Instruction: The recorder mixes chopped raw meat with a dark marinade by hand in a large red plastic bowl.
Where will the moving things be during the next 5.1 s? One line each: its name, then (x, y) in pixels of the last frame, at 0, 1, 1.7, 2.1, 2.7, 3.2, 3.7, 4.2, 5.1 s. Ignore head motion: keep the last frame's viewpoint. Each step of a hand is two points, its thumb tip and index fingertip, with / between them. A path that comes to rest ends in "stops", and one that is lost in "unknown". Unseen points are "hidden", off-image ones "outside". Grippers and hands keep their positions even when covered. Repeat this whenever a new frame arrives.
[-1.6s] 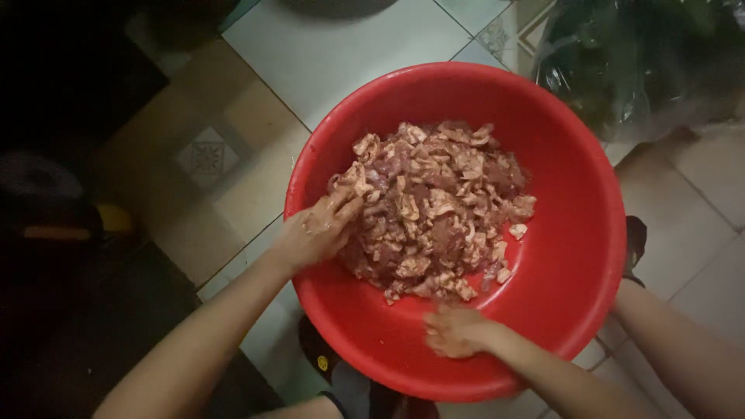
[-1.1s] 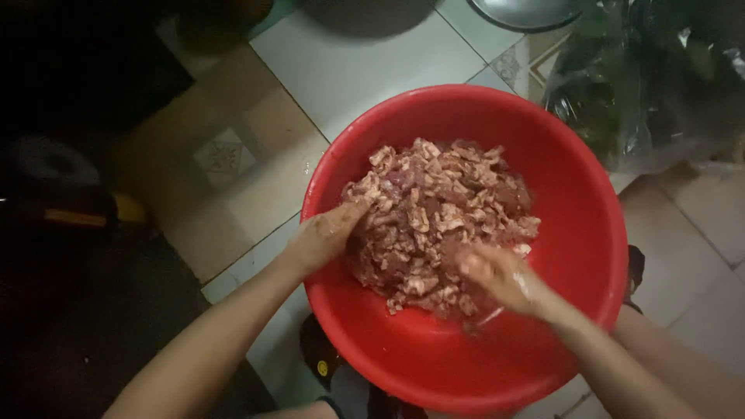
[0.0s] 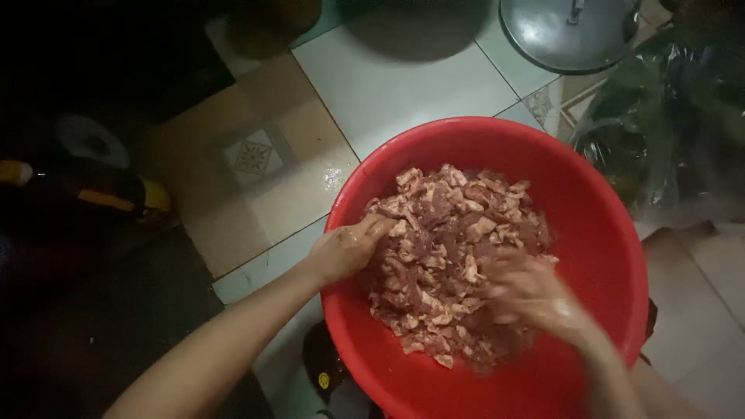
left hand: (369, 241)/(389, 226) (378, 245)/(390, 217) (383, 249)/(391, 222) (384, 249)/(392, 226) (377, 256)/(387, 228) (425, 231)/(387, 193) (462, 242)/(455, 209) (424, 239)/(407, 210) (428, 243)/(428, 249)
right hand: (521, 290)/(510, 255) (467, 309)/(462, 293) (412, 224)/(424, 210) (476, 350)/(453, 316) (383, 275)/(394, 264) (535, 242)/(535, 230) (471, 224)/(466, 210) (471, 224)/(481, 231) (468, 202)/(466, 204)

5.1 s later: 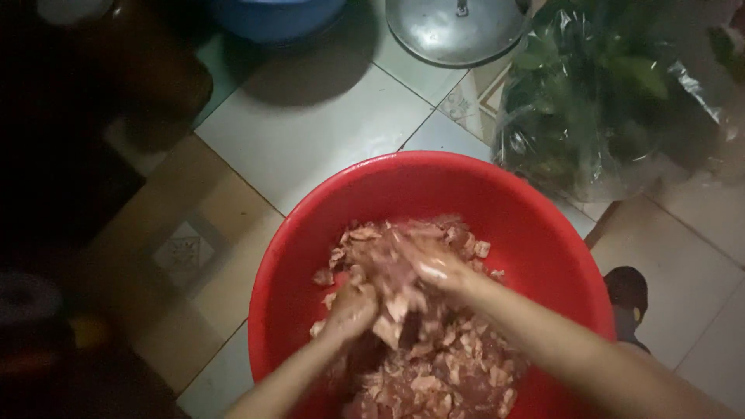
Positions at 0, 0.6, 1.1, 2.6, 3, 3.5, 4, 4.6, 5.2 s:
chopped raw meat: (417, 319) (412, 324) (416, 330) (413, 328) (413, 323) (409, 319) (410, 319) (401, 310) (409, 312)
left hand: (379, 290)/(383, 294) (422, 345)/(386, 307) (369, 295)/(366, 298) (429, 401)/(400, 332) (401, 322)/(400, 324) (419, 363)/(375, 331) (391, 323)/(398, 303) (426, 403)/(366, 366) (407, 343)/(411, 333)
right hand: (396, 246)/(407, 238) (427, 328)/(439, 338) (400, 256)/(409, 249) (425, 381)/(429, 371) (427, 325)/(454, 316) (448, 313)/(467, 311) (425, 302)/(422, 283) (425, 380)/(451, 345) (433, 326)/(438, 308)

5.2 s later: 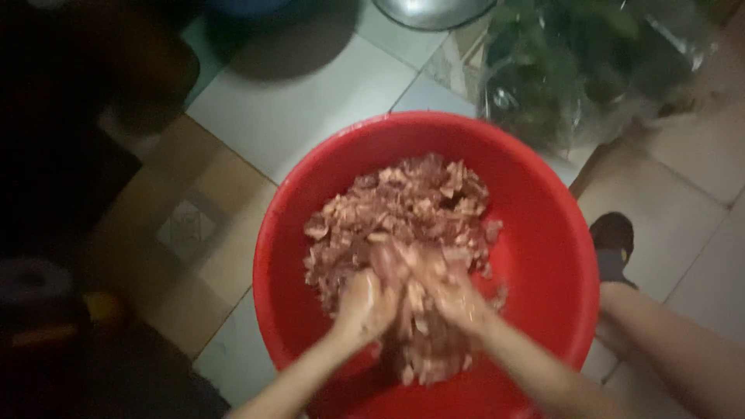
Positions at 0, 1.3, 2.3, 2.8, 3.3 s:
chopped raw meat: (403, 258) (408, 248) (417, 247) (410, 268) (411, 277)
left hand: (401, 283)/(405, 276) (353, 255)/(348, 252) (395, 276)/(408, 266) (406, 358)/(413, 346) (427, 311)/(428, 304)
right hand: (425, 267)/(431, 257) (440, 218)/(438, 193) (440, 255)/(431, 240) (450, 341)/(445, 313) (488, 302)/(483, 290)

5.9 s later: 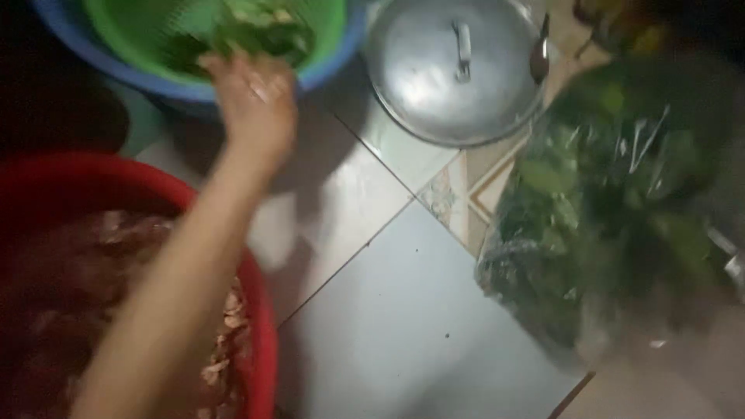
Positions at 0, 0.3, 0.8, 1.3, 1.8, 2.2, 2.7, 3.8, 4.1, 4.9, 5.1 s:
blue plastic basin: (198, 29) (351, 175) (357, 182) (349, 80) (374, 106) (379, 124) (297, 77) outside stops
green colander with herbs: (215, 21) (362, 196) (368, 220) (371, 133) (383, 145) (388, 132) (591, 132) (497, 402) stops
clear plastic bag of green leaves: (617, 209) (617, 209) (617, 209) (617, 209) (617, 209) (617, 209) hidden (723, 328) (710, 329) (553, 196) (555, 180)
left hand: (276, 87)/(273, 80) (357, 274)/(363, 263) (368, 290)/(352, 255) (344, 204)/(334, 158) (423, 225)/(417, 230) (433, 222)/(432, 229) (338, 169)/(348, 161) (493, 289)/(452, 225) (405, 152)/(420, 161) (453, 200)/(404, 166) (423, 121)/(403, 93)

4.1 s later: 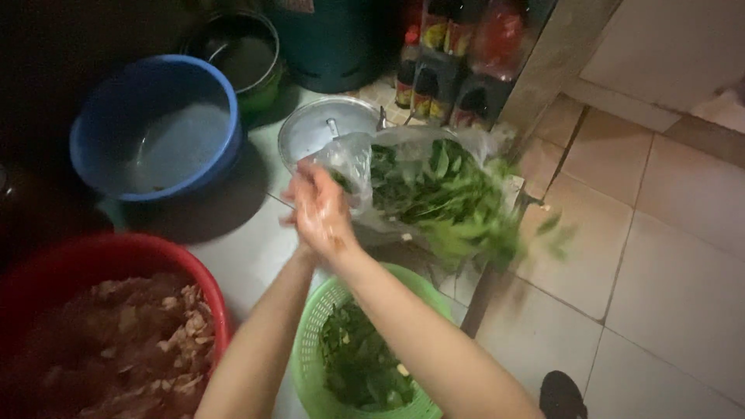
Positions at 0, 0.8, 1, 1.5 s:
clear plastic bag of green leaves: (413, 196) (393, 197) (396, 191) (407, 199)
left hand: (304, 192)/(313, 194) (345, 215)/(316, 208) (326, 180)/(314, 169) (308, 231)/(309, 232)
right hand: (299, 187)/(293, 178) (446, 233)/(445, 206) (458, 207)/(445, 167) (385, 245)/(363, 239)

